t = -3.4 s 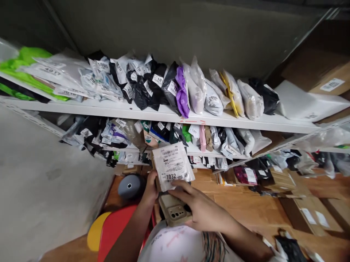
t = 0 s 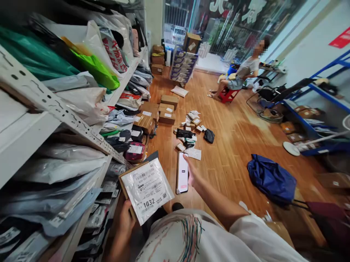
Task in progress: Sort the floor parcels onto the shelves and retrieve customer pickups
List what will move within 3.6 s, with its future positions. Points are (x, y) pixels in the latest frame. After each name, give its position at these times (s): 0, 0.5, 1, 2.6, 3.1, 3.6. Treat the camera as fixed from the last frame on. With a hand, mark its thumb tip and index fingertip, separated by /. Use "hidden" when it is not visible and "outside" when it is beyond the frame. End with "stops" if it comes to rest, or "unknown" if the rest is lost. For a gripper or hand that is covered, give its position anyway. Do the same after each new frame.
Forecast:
flat parcel with white label numbered 1032: (147, 189) (138, 185) (141, 182) hidden hidden (193, 161)
smartphone in beige case: (183, 172) (171, 169) (174, 171) (181, 168) (192, 169) (233, 169)
left hand: (134, 198)/(136, 190) (124, 191)/(127, 184) (127, 185)/(131, 180) unknown
right hand: (182, 156)/(178, 162) (178, 156)/(170, 158) (179, 161)/(177, 162) (188, 155)/(181, 160) (203, 161)/(195, 160) (239, 161)/(226, 160)

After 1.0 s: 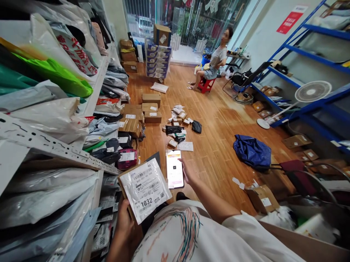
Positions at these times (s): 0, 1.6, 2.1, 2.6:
flat parcel with white label numbered 1032: (145, 189) hidden hidden (190, 155)
smartphone in beige case: (175, 170) (181, 165) (192, 163) (226, 153)
right hand: (178, 159)/(176, 160) (185, 150)/(179, 157) (200, 153)/(192, 154) (230, 145)/(219, 147)

